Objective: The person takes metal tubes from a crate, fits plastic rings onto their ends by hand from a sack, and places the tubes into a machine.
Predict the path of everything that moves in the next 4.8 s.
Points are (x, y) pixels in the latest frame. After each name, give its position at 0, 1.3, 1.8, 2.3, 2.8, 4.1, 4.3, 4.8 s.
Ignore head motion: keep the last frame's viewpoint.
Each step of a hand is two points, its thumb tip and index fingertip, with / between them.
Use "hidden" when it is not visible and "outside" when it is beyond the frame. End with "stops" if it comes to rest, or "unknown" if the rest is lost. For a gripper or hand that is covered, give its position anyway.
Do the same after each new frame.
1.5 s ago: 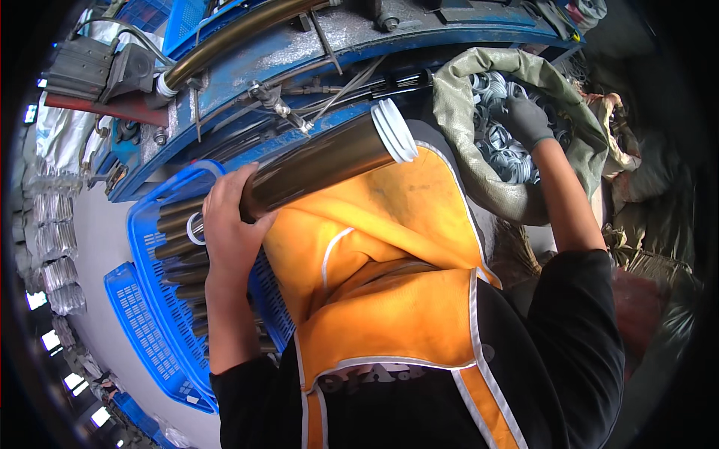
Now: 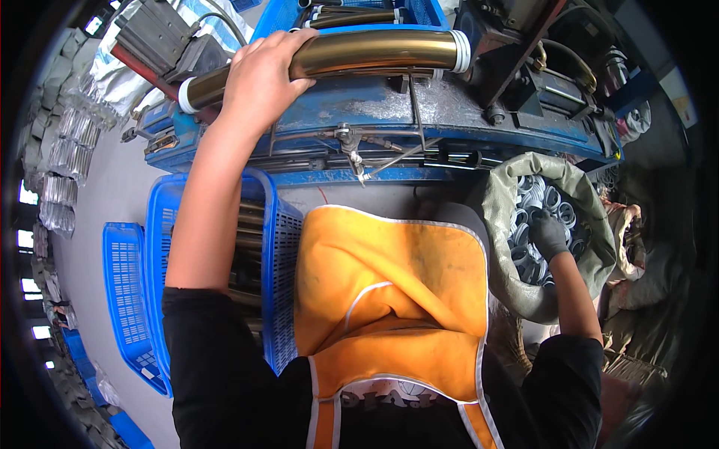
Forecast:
bronze metal tube with white end rings: (320, 56) (342, 69) stops
bronze metal tube: hidden (210, 263) (221, 267) (223, 238) (367, 261) (329, 234) (277, 191) (329, 180)
white plastic ring: hidden hidden hidden hidden (481, 261) (473, 259) (425, 205) (344, 247)
left hand: (307, 78)/(315, 33) (221, 262)/(223, 243) (254, 263)/(254, 241) (241, 234)/(228, 210) (398, 288)/(407, 240) (303, 263)/(348, 208) (270, 215)/(301, 174) (322, 236)/(304, 195)
right hand: (530, 224)/(535, 227) (550, 219)/(555, 209) (547, 208)/(537, 208) (562, 212)/(551, 198) (455, 289)/(468, 227) (512, 221)/(507, 214) (520, 230)/(533, 229) (515, 232)/(524, 228)

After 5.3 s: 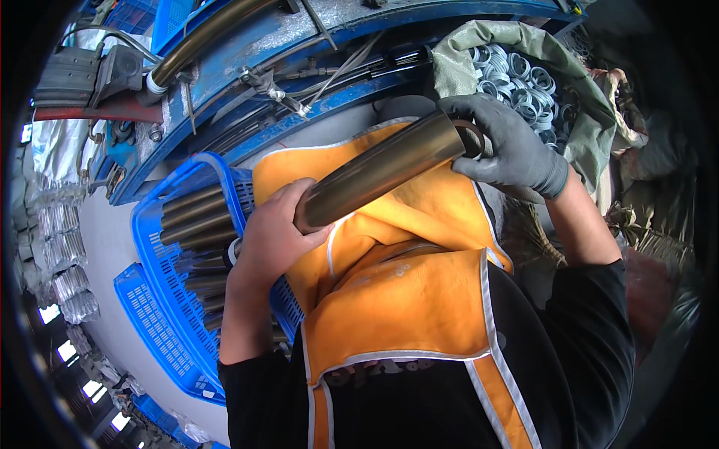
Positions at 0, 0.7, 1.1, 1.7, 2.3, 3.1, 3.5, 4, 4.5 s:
bronze metal tube: (343, 193) (356, 209) (311, 174) (145, 56) (207, 21) (224, 18) stops
bronze metal tube: hidden hidden hidden hidden hidden (216, 245) (193, 221) (321, 198) (323, 209)
white plastic ring: (235, 253) (254, 260) (213, 230) (101, 172) (142, 93) hidden hidden (156, 80) (156, 80)
white plastic ring: (476, 139) (461, 153) (431, 117) outside outside stops
left hand: (326, 227)/(310, 181) (349, 230)/(339, 191) (297, 200)/(285, 158) (180, 97)/(161, 53) (229, 39)/(222, 6) (237, 232)/(230, 210) (212, 213)/(194, 197) (356, 212)/(339, 157) (376, 215)/(356, 165)
right hand: (458, 159)/(448, 107) (462, 151)/(447, 140) (482, 110)/(466, 85) (512, 105)/(516, 101) (502, 112)/(505, 108) (511, 113)/(512, 108) (519, 79)/(519, 69) (414, 160)/(397, 104) (405, 160)/(391, 148)

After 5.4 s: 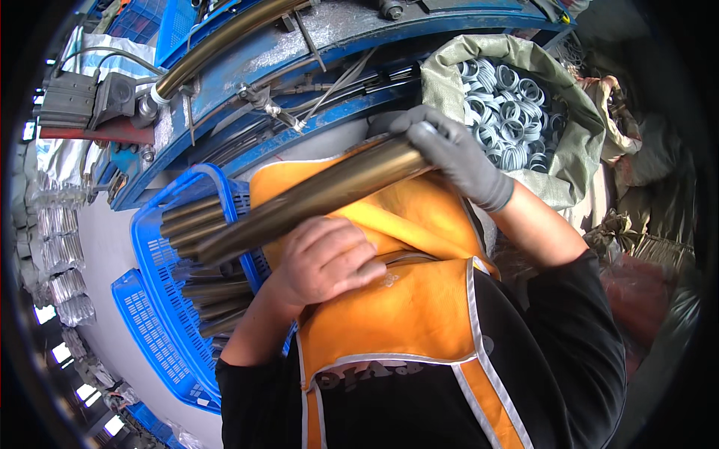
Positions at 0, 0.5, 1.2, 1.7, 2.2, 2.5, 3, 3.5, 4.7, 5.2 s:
bronze metal tube: (320, 193) (283, 183) (332, 181) (355, 212) (355, 213) (343, 196) (226, 132) (180, 50) (178, 74) (178, 74)
bronze metal tube: hidden hidden hidden hidden hidden hidden hidden hidden (205, 270) (195, 244)
white plastic ring: (427, 132) (390, 151) (224, 254) (247, 261) (252, 265) (229, 250) (149, 206) (102, 151) (158, 95) (158, 95)
white plastic ring: hidden hidden (499, 110) (475, 149) (457, 154) (457, 147) (323, 62) outside outside outside
left hand: (371, 252)/(364, 222) (231, 199)/(278, 162) (318, 225)/(294, 174) (343, 248)/(328, 201) (350, 239)/(335, 198) (333, 226)/(318, 186) (218, 170)/(193, 129) (182, 75)/(166, 42) (212, 266)/(213, 257) (213, 230)/(193, 215)
right hand: (409, 129)/(397, 135) (500, 138)/(493, 139) (526, 103)/(488, 96) (464, 165)/(442, 125) (457, 141)/(437, 139) (462, 120)/(439, 124) (500, 121)/(515, 119) (497, 116)/(507, 117) (515, 114)/(519, 113) (525, 83)/(515, 77)

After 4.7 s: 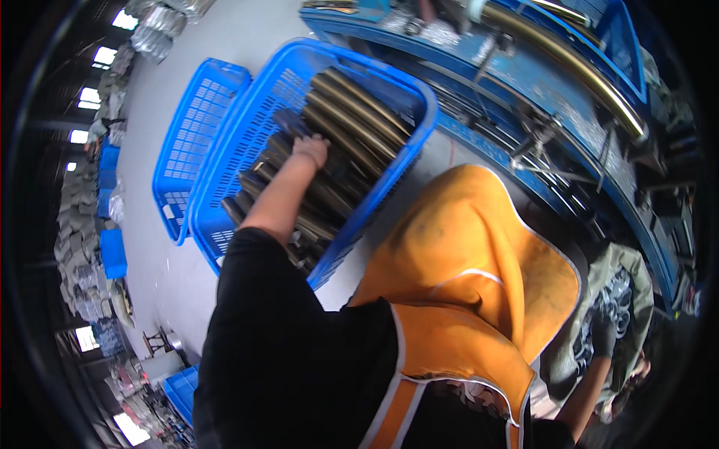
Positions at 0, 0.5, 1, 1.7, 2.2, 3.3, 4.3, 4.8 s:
bronze metal tube: (309, 144) (341, 124) (490, 243) (487, 266) (538, 251) (507, 265) (521, 271) (524, 156)
white plastic ring: hidden hidden (580, 291) (556, 301) hidden (413, 217) (433, 222) (406, 79)
white plastic ring: hidden hidden hidden hidden hidden (593, 310) (586, 314) (599, 224)
left hand: (320, 149)/(327, 143) (369, 136)/(369, 106) (510, 282)/(542, 239) (494, 295)/(524, 260) (473, 328)/(509, 314) (481, 278)/(508, 239) (486, 275)/(514, 240) (490, 158)/(533, 123)
right hand: (596, 317)/(597, 319) (623, 311)/(623, 300) (570, 299)/(582, 259) (552, 296)/(554, 283) (618, 309)/(602, 289) (591, 322)/(605, 292) (600, 312)/(587, 287) (592, 324)/(592, 320)

